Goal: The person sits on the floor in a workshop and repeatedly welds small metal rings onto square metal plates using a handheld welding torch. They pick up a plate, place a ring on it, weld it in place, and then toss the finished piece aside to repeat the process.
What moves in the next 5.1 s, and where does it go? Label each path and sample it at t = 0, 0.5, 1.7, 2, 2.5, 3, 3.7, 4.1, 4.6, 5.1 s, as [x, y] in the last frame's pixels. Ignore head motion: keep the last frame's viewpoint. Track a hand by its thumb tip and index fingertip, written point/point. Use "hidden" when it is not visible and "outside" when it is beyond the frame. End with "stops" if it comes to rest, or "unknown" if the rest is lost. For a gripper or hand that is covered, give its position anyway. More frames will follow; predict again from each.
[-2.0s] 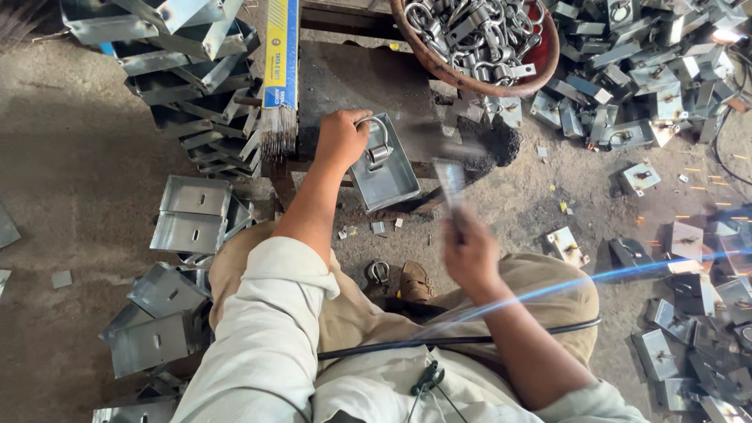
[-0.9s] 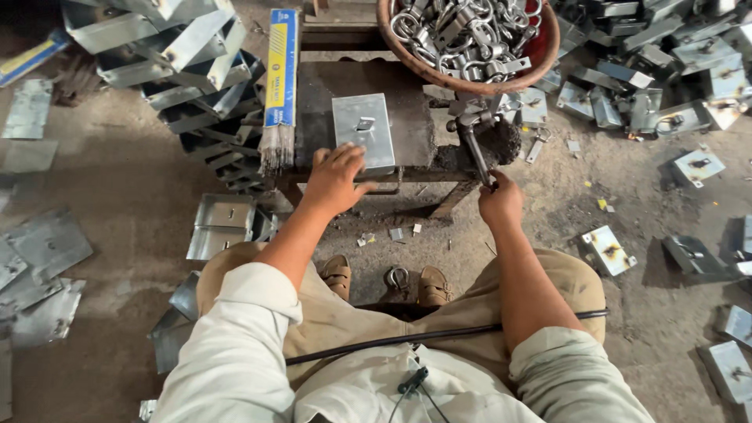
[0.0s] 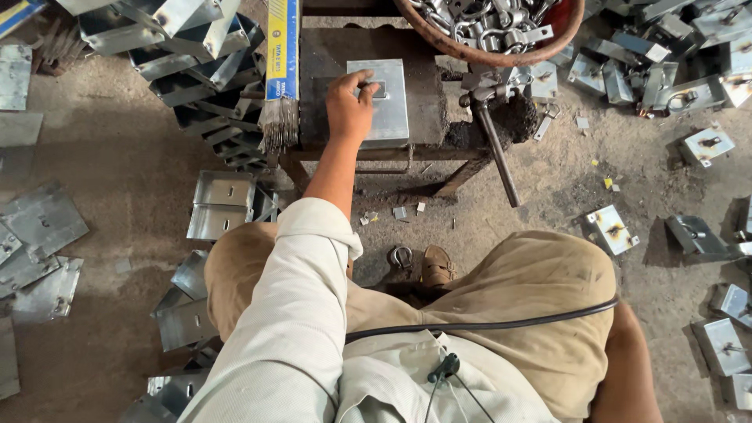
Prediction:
black welding electrode holder with rod and cable: hidden hidden [482, 181] [479, 182] [478, 182] [475, 179] [484, 178] [481, 178] [480, 180] [499, 171]
left hand: [374, 86]/[370, 76] [373, 81]/[372, 77] [369, 80]/[367, 75] [368, 80]/[366, 75] [365, 81]/[364, 77] [357, 81]/[361, 77] [367, 79]/[362, 74] [369, 80]/[365, 74] [371, 81]/[368, 78] [356, 83]/[350, 76]

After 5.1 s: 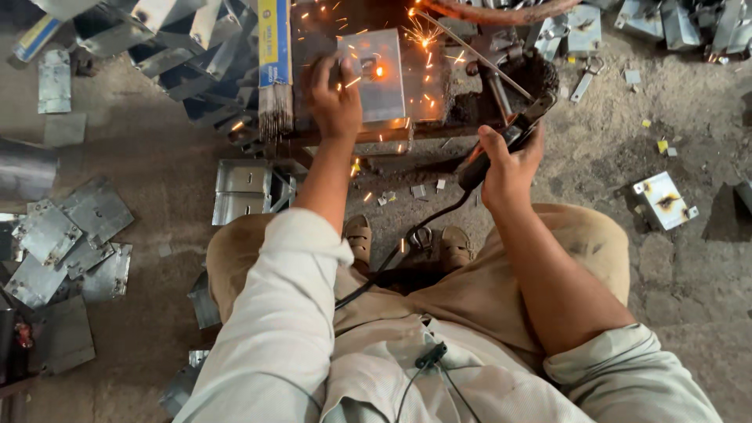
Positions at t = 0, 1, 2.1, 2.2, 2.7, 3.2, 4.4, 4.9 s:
metal tray with ring latch: [371, 76] [371, 91] [381, 107] [378, 107] [376, 102] [371, 121] [384, 108] [379, 123]
black welding electrode holder with rod and cable: [503, 143] [536, 163] [516, 169] [505, 171] [493, 170] [488, 173] [512, 159] [512, 167]
left hand: [349, 63]/[342, 55] [316, 143]/[368, 131] [337, 154]/[321, 81] [336, 154]/[320, 81] [335, 154]/[325, 85] [335, 165]/[317, 98] [346, 151]/[326, 76] [344, 164]/[332, 155]
right hand: [485, 130]/[509, 117] [528, 140]/[546, 133] [497, 163]/[518, 141] [486, 166]/[507, 142] [475, 165]/[491, 144] [474, 165]/[483, 149] [508, 148]/[521, 135] [494, 173]/[507, 153]

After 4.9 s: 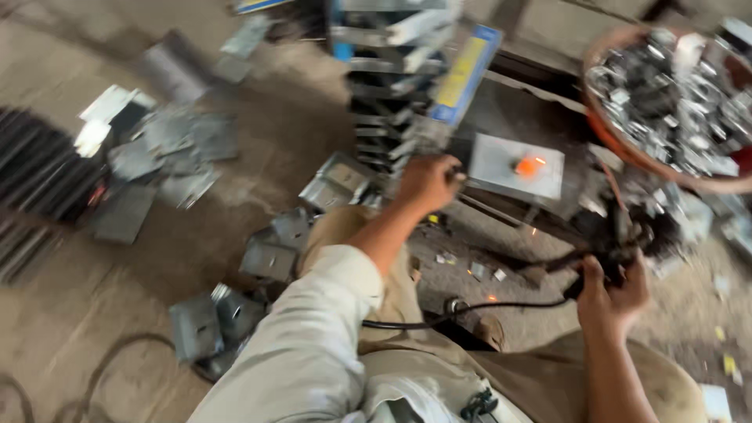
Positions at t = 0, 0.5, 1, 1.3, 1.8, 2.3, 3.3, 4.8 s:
black welding electrode holder with rod and cable: [609, 261] [547, 259] [509, 235] [503, 230] [503, 227] [512, 236] [505, 230] hidden
left hand: [462, 177]/[456, 165] [464, 226]/[459, 213] [463, 244]/[466, 221] [464, 243]/[466, 221] [461, 242]/[465, 221] [458, 247]/[458, 225] [455, 244]/[454, 226] [435, 246]/[427, 232]
right hand: [590, 257]/[610, 248] [521, 257]/[557, 240] [493, 245]/[515, 219] [490, 239]/[507, 214] [491, 240]/[509, 211] [495, 240]/[514, 219] [490, 239]/[506, 213] unknown

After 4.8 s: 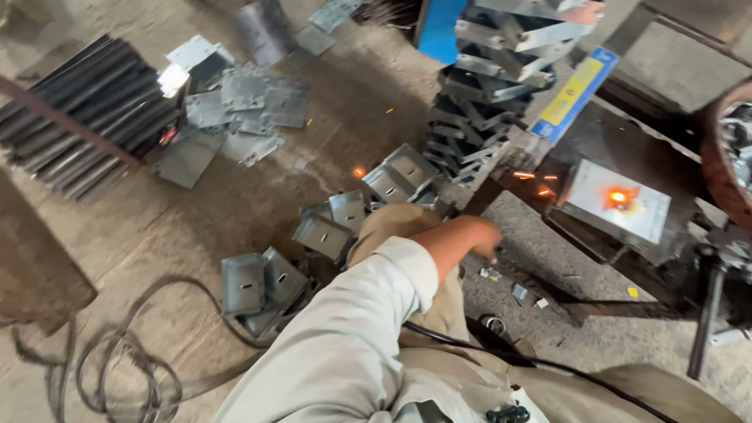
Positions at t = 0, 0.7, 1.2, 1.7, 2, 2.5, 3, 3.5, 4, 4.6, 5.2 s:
metal tray with ring latch: [617, 202] [617, 202] [617, 202] [647, 199] [678, 188] outside outside hidden hidden hidden hidden
slotted metal tray: hidden hidden hidden hidden hidden hidden hidden hidden outside outside [657, 18]
left hand: [493, 265]/[487, 249] [499, 253]/[501, 234] [565, 212]/[565, 176] [569, 216]/[612, 146] [603, 195]/[664, 133] outside [599, 268]/[620, 251] [463, 154]/[461, 133] outside [563, 1]/outside [605, 32]/[601, 23]

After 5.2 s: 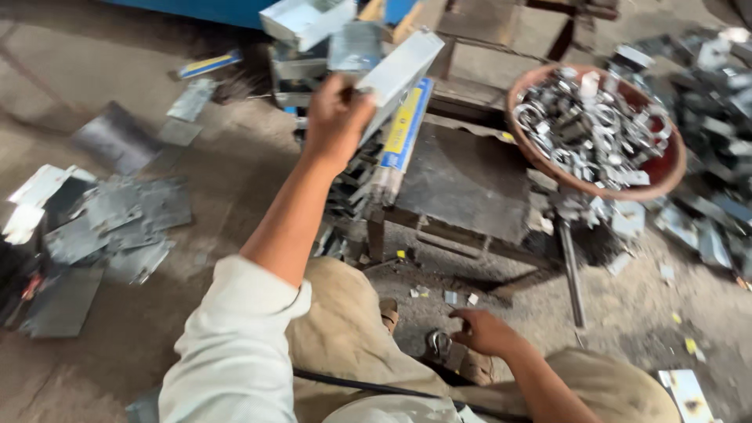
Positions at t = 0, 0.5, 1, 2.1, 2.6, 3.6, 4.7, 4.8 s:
steel ball-peen hammer: [569, 261] [569, 261] [569, 261] [569, 261] [569, 261] [558, 236] [497, 240] [542, 236]
slotted metal tray: [394, 80] [494, 216] [469, 202] hidden [463, 207] [460, 230] [466, 220] [465, 221]
steel ring with tab: hidden hidden hidden hidden [491, 247] [462, 206] stops
left hand: [369, 97]/[365, 90] [464, 233]/[462, 222] [443, 245]/[446, 236] [613, 194]/[596, 162] [497, 227]/[492, 230] [470, 193]/[463, 189] [463, 188]/[464, 177] [455, 188]/[450, 174]
right hand: [451, 337]/[450, 313] [448, 325]/[446, 300] [443, 321]/[443, 297] [496, 259]/[510, 248] [490, 277]/[492, 273] [554, 278]/[570, 269] [514, 307]/[523, 289] [543, 297]/[550, 288]

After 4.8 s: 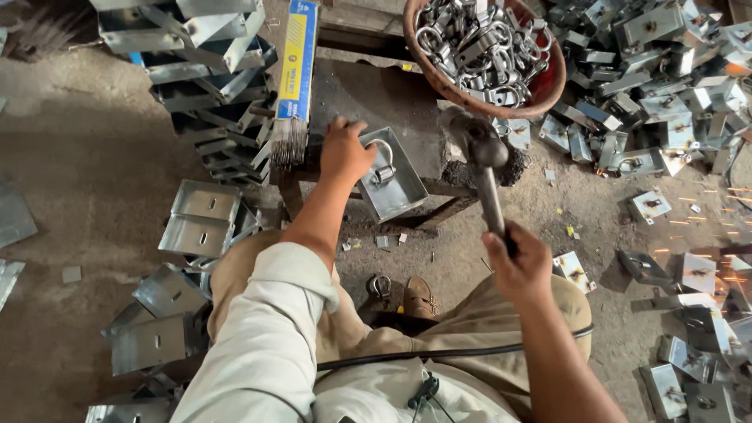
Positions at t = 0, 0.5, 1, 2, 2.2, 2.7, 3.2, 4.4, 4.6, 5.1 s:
black welding electrode holder with rod and cable: hidden hidden hidden hidden [569, 229] [484, 220] [473, 219] [465, 218] stops
slotted metal tray: [391, 176] [396, 143] [383, 141] stops
steel ring with tab: [381, 162] [398, 110] [381, 132] stops
left hand: [373, 143]/[365, 129] [384, 143]/[382, 143] [377, 138]/[375, 121] [376, 136]/[378, 131] [378, 131]/[377, 121] [369, 123]/[369, 119] [375, 122]/[375, 117] stops
right hand: [487, 236]/[488, 225] [491, 213]/[498, 194] [523, 232]/[536, 217] unknown

